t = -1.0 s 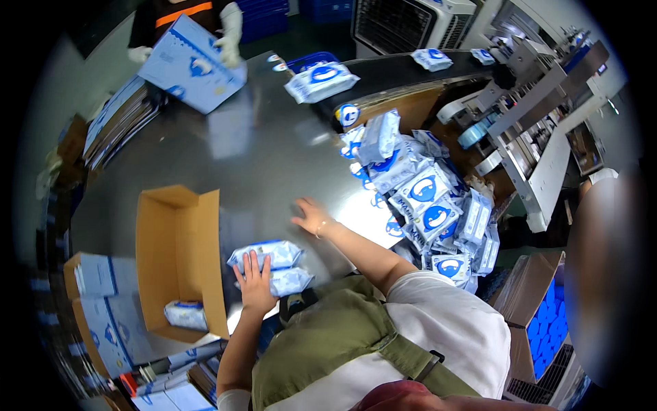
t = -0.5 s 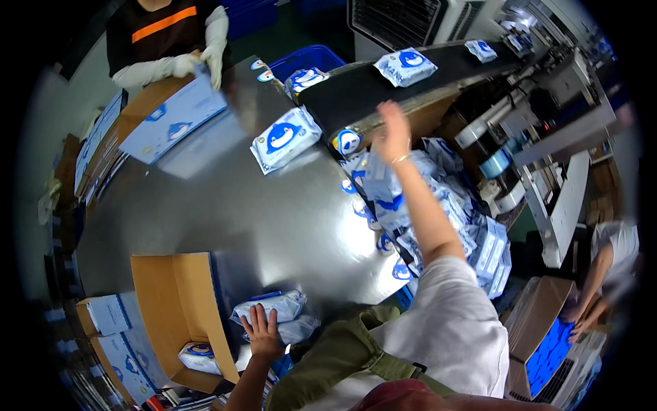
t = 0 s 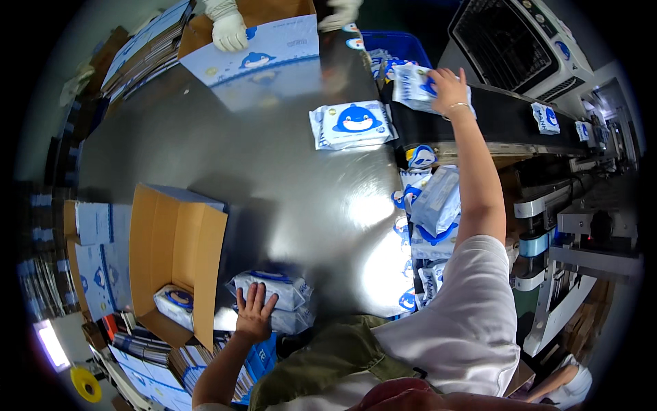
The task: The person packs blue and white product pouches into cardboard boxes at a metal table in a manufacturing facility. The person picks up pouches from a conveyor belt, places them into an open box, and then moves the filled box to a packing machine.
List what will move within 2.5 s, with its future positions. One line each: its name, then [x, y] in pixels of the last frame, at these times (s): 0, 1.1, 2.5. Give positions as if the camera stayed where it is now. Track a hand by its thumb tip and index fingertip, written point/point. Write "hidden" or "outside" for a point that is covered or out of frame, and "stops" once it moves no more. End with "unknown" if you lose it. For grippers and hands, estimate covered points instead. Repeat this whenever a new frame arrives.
blue and white pouch: [287, 320] [274, 302] [180, 287]
blue and white pouch: [271, 289] [271, 289] [170, 286]
blue and white pouch: [353, 124] [325, 216] [198, 236]
blue and white pouch: [425, 89] [310, 214] [161, 276]
left hand: [268, 318]/[275, 296] [266, 310]/[249, 297] [206, 324]/[203, 319]
right hand: [438, 94]/[427, 75] [320, 206]/[323, 179] [222, 185]/[229, 181]

